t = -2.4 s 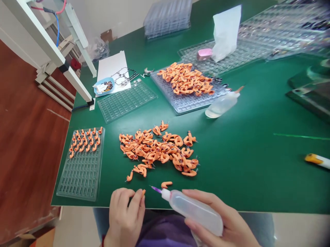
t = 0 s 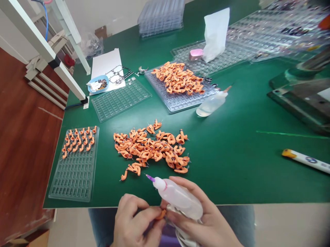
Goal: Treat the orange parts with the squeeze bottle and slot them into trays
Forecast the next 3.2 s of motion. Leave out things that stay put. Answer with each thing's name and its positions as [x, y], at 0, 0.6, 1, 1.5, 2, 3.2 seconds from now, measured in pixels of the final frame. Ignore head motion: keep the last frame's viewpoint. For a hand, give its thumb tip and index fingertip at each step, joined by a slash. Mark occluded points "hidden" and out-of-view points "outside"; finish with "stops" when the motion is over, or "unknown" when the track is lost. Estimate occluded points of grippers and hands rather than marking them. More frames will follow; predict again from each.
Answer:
squeeze bottle with purple nozzle: [178, 198] [182, 200] [184, 203] [180, 209] [170, 192] [178, 183]
white wiping cloth: [185, 235] [186, 238] [186, 239] [188, 241] [173, 225] [189, 228]
right hand: [170, 208]/[170, 182] [171, 209]/[172, 184] [172, 211]/[172, 186] [171, 215]/[169, 192] [169, 190]/[172, 174] [173, 197]/[170, 172]

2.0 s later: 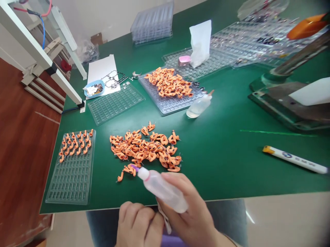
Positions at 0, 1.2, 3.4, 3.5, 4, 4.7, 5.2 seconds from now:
squeeze bottle with purple nozzle: [163, 190] [171, 182] hidden hidden hidden [184, 179] [174, 205]
white wiping cloth: [166, 221] [181, 224] hidden hidden hidden [189, 210] [177, 229]
orange curved part: hidden [151, 209] [60, 166] [61, 166] [65, 165] [69, 158] [69, 158]
orange curved part: [121, 177] [121, 177] [121, 177] [121, 177] [121, 177] [121, 178] [130, 189]
left hand: [152, 217]/[160, 213] [151, 213]/[152, 210] [59, 168]/[59, 166] [55, 169]/[54, 166] [67, 167]/[66, 165] [124, 182]/[123, 181] [127, 193]/[131, 191]
right hand: [163, 189]/[164, 173] [166, 195]/[163, 172] unknown

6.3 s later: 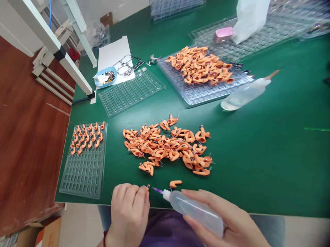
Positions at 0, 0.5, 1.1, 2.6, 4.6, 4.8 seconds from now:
squeeze bottle with purple nozzle: [195, 212] [197, 193] [204, 201] [222, 196] hidden [227, 180]
white wiping cloth: hidden [207, 240] [211, 246] [207, 236] hidden [221, 218]
orange curved part: [147, 187] [172, 213] [178, 216] hidden [82, 155] [84, 151]
left hand: [144, 191]/[147, 189] [167, 211]/[172, 212] [172, 213]/[177, 215] [182, 222]/[185, 216] [84, 156]/[86, 155] [108, 161]/[109, 161]
right hand: [189, 210]/[183, 197] [187, 206]/[183, 175] [191, 213]/[189, 182] [197, 195]/[211, 174] unknown

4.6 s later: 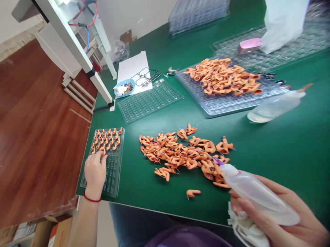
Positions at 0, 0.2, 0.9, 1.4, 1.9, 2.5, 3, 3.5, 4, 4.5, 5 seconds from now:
squeeze bottle with purple nozzle: hidden [253, 193] [255, 192] [254, 192] [256, 192] [257, 192] [258, 192] [248, 198] [227, 226] [223, 226] [222, 226]
white wiping cloth: hidden [246, 231] [250, 233] [249, 233] [251, 234] [252, 233] [253, 233] [246, 237] hidden hidden hidden
orange curved part: hidden hidden [151, 173] [142, 173] [154, 176] [154, 173] [158, 175] [166, 180] [168, 196] stops
left hand: [104, 155]/[105, 154] [126, 161]/[127, 162] [148, 175]/[154, 174] [140, 173]/[146, 172] [151, 180]/[161, 180] [152, 177]/[157, 176] [154, 175]/[160, 179] [166, 180]/[168, 178] [162, 196]/[167, 195] stops

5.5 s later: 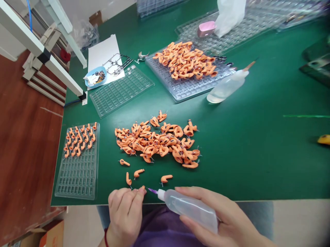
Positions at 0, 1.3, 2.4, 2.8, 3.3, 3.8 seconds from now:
squeeze bottle with purple nozzle: [189, 209] [199, 171] [180, 190] [196, 176] [177, 170] [186, 175]
white wiping cloth: hidden [201, 224] [200, 241] [204, 231] [186, 207] [184, 214]
orange curved part: [143, 189] [190, 229] [178, 217] [181, 220] [192, 226] hidden
left hand: [138, 192]/[143, 190] [182, 225]/[189, 222] [174, 219]/[178, 215] [171, 215]/[178, 215] [180, 231]/[185, 222] [187, 231]/[190, 226]
right hand: [185, 209]/[178, 192] [187, 180]/[192, 157] [178, 204]/[170, 174] [185, 185]/[189, 160] [173, 175]/[171, 158] [170, 177]/[182, 160]

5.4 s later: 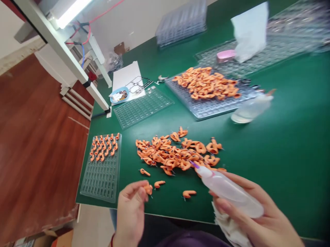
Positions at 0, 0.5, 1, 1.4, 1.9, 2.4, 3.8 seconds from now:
squeeze bottle with purple nozzle: [231, 193] [230, 191] [230, 190] [227, 194] [218, 193] [211, 190] [224, 227]
white wiping cloth: [231, 231] [229, 228] [227, 225] [230, 231] [229, 235] [219, 230] hidden
orange curved part: [148, 188] [104, 161] [107, 157] stops
orange curved part: [159, 184] [159, 184] [159, 184] [158, 183] [161, 187] [164, 185] [168, 196]
left hand: [142, 184]/[143, 182] [106, 162]/[107, 161] [112, 164]/[112, 164] [157, 183]/[156, 183] [158, 188]/[160, 182] [159, 188]/[164, 193] [165, 201]/[168, 196]

